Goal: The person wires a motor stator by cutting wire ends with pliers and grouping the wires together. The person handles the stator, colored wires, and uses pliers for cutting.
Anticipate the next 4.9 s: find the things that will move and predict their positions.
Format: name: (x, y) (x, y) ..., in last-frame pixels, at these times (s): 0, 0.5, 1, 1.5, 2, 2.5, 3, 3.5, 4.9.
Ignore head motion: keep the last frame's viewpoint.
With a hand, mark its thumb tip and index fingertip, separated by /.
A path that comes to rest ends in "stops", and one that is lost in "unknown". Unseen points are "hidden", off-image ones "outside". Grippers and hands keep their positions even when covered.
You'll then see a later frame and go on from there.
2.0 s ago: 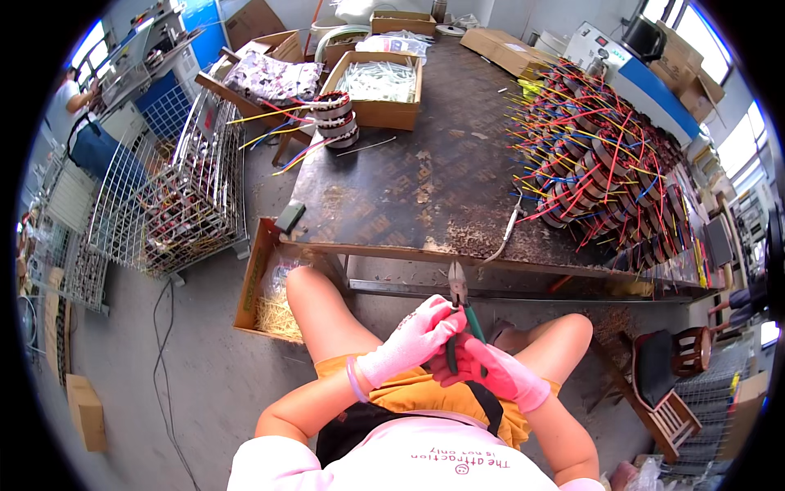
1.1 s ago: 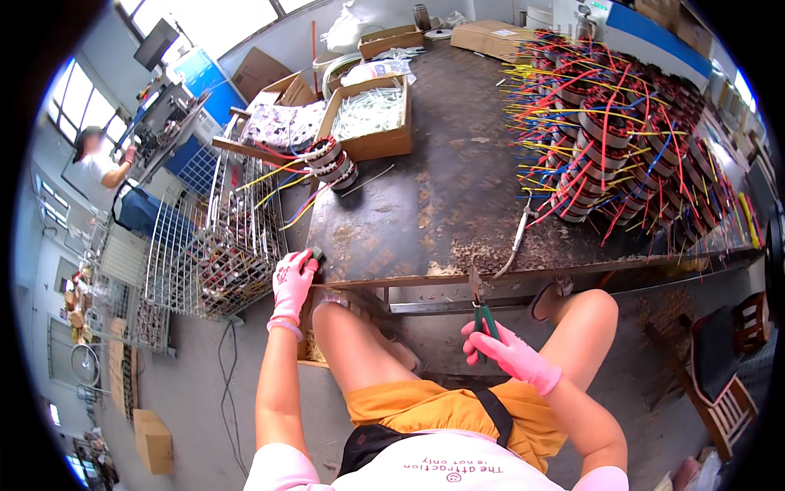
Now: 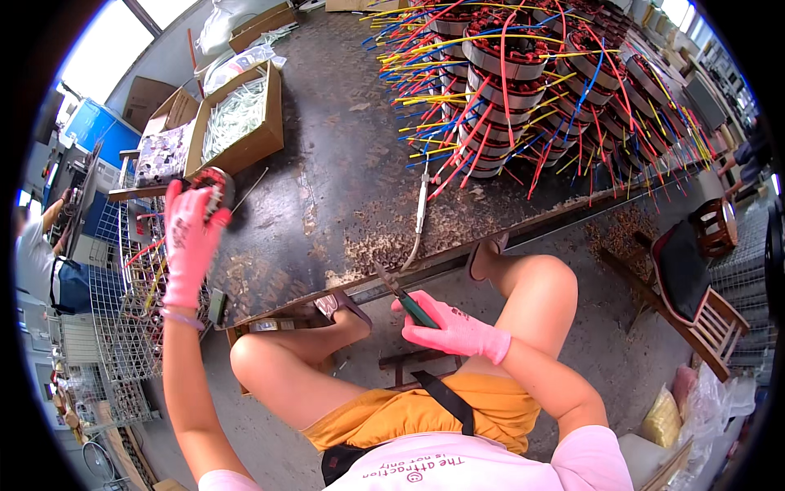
green-handled cutting pliers: (402, 296) (458, 285) (439, 347) (433, 367) (413, 359) (396, 253) (402, 231) (395, 269) (358, 301)
motor stator with colored wires: (210, 193) (282, 243) (282, 243) (282, 243) (282, 243) (286, 241) (295, 250) (291, 249) (319, 259)
left hand: (222, 212)/(212, 193) (276, 295)/(266, 267) (336, 477)/(346, 468) (310, 447)/(335, 445) (293, 445)/(299, 449) (305, 262)/(281, 236) (285, 245)/(278, 237) (286, 245)/(279, 235) (327, 257)/(325, 230)
right hand: (407, 333)/(400, 312) (458, 322)/(446, 306) (448, 379)/(440, 359) (442, 402)/(436, 384) (423, 396)/(414, 373) (415, 279)/(414, 245) (415, 255)/(417, 226) (410, 296)/(382, 308) (371, 312)/(349, 333)

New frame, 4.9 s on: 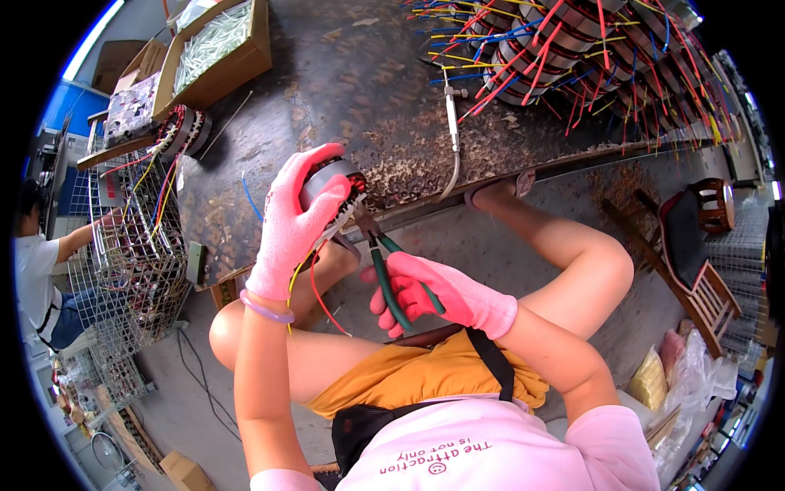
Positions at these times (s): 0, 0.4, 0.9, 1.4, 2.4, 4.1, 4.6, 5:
green-handled cutting pliers: (377, 242) (378, 239) (378, 238) (378, 235) (368, 245) (520, 141) (505, 133) (505, 133)
motor stator with colored wires: (331, 190) (332, 187) (331, 187) (330, 186) (333, 189) (318, 171) (325, 182) (328, 185)
left hand: (342, 187)/(338, 154) (339, 187)/(337, 154) (340, 186)/(338, 155) (339, 187)/(338, 154) (333, 192)/(334, 159) (310, 139)/(305, 140) (325, 156)/(323, 151) (327, 154)/(327, 150)
right hand: (396, 255)/(365, 281) (399, 250)/(371, 284) (403, 247)/(375, 286) (404, 237)/(380, 287) (397, 248)/(357, 294) (520, 159)/(534, 117) (362, 227)/(374, 208) (360, 205)/(383, 187)

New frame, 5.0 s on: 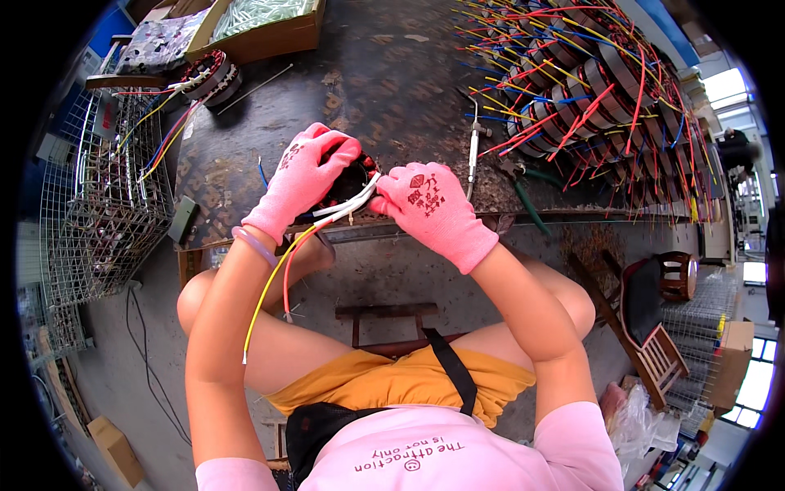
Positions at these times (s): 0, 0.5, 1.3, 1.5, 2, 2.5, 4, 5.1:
motor stator with colored wires: (350, 179) (350, 180) (344, 183) (352, 181) (341, 182) (344, 181) (344, 181) (379, 176)
short white insulating sleeve: hidden hidden (359, 193) (362, 193) (285, 139) (207, 167) (201, 172) (201, 172)
left hand: (351, 149)/(348, 146) (351, 150)/(348, 146) (330, 167)/(345, 139) (347, 173)/(350, 157) (286, 153)/(298, 141) (205, 177)/(198, 168) (325, 234)/(338, 227) (359, 156)/(375, 124)
right hand: (370, 206)/(395, 196) (334, 234)/(374, 233) (388, 221)/(380, 210) (383, 223)/(380, 212) (373, 230)/(374, 214) (377, 231)/(377, 215) (377, 218)/(375, 203) (385, 152)/(376, 141)

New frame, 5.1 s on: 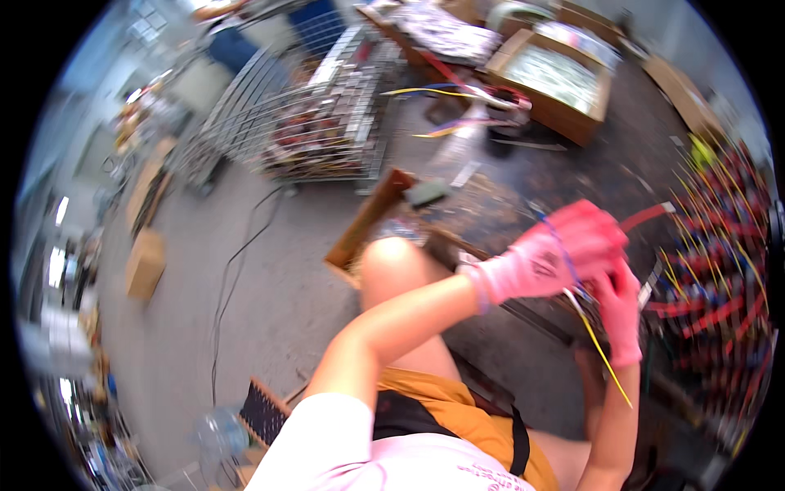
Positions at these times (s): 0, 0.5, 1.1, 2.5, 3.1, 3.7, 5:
motor stator with colored wires: (581, 280) (564, 279) (557, 270) (553, 275) (554, 276) (545, 269) (550, 271)
left hand: (581, 259)/(606, 247) (573, 270)/(577, 263) (554, 268)/(563, 263) (556, 266)/(573, 253) (550, 262)/(576, 254) (533, 261)/(546, 259) (524, 289)/(572, 253)
right hand: (592, 266)/(589, 253) (591, 290)/(592, 281) (584, 287)/(570, 293) (563, 299)/(564, 283) (574, 277)/(569, 266) (568, 290)/(567, 291) (563, 298)/(566, 288)

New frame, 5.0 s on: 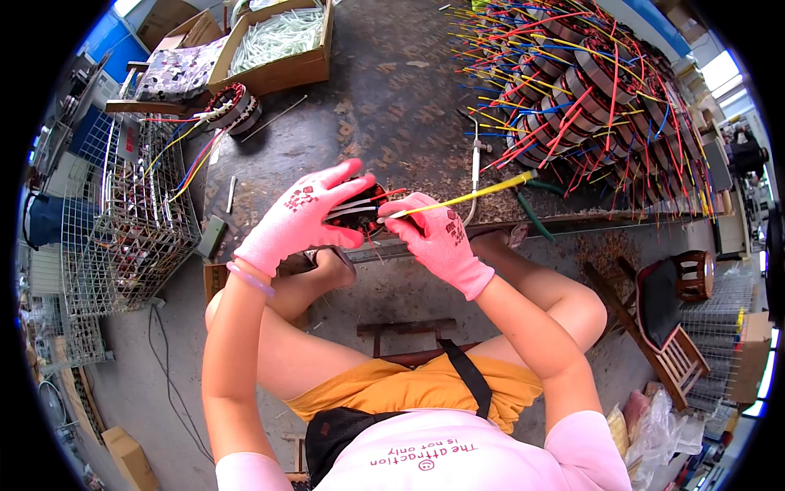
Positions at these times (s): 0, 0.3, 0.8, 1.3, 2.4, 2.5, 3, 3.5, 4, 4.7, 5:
motor stator with colored wires: (357, 209) (357, 213) (356, 213) (362, 207) (364, 208) (363, 208) (362, 210) (361, 211) (362, 211) (291, 191) (272, 172)
left hand: (347, 242)/(367, 177) (334, 243)/(355, 186) (349, 243)/(359, 169) (382, 234)/(372, 157) (357, 225)/(367, 193) (363, 230)/(371, 182) (367, 243)/(369, 174) (366, 239)/(369, 173) (370, 240)/(371, 173) (307, 220)/(294, 155) (288, 197)/(273, 139)
right hand: (389, 223)/(385, 212) (391, 206)/(389, 197) (392, 209)/(389, 198) (381, 190)/(381, 183) (399, 190)/(402, 215) (390, 198)/(399, 216) (404, 207)/(416, 217) (404, 188)/(407, 212) (429, 207)/(429, 219) (439, 239)/(431, 238) (432, 243)/(425, 241)

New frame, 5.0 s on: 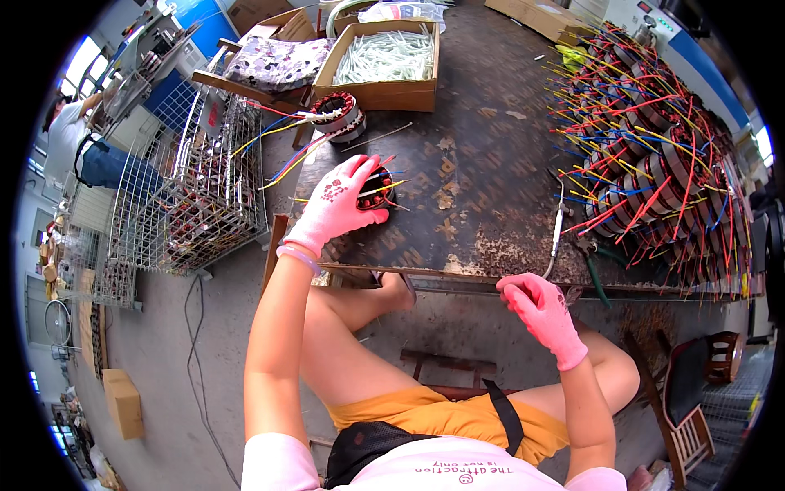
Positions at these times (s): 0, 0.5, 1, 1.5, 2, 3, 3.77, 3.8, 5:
green-handled cutting pliers: (587, 252) (587, 252) (587, 252) (587, 252) (602, 274) (473, 295) (475, 293) (476, 293) (469, 298)
motor stator with colored wires: (370, 189) (369, 156) stops
motor stator with colored wires: (335, 114) (335, 114) (329, 114) (395, 154) (437, 223) (467, 241) (466, 244) stops
left hand: (379, 216)/(376, 157) (375, 182)/(377, 129) (322, 124)/(320, 98) (393, 190)/(396, 164) (440, 207)/(429, 184) (483, 240)/(491, 223) (484, 246)/(491, 225) (484, 247)/(492, 226) (477, 250)/(489, 228)
right hand: (508, 291)/(501, 288) (509, 297)/(503, 293) (599, 288)/(622, 269) (585, 292)/(615, 249) (602, 299)/(591, 290) (492, 315)/(451, 325) (502, 312)/(457, 324) (502, 312)/(457, 324) (499, 312)/(449, 324)

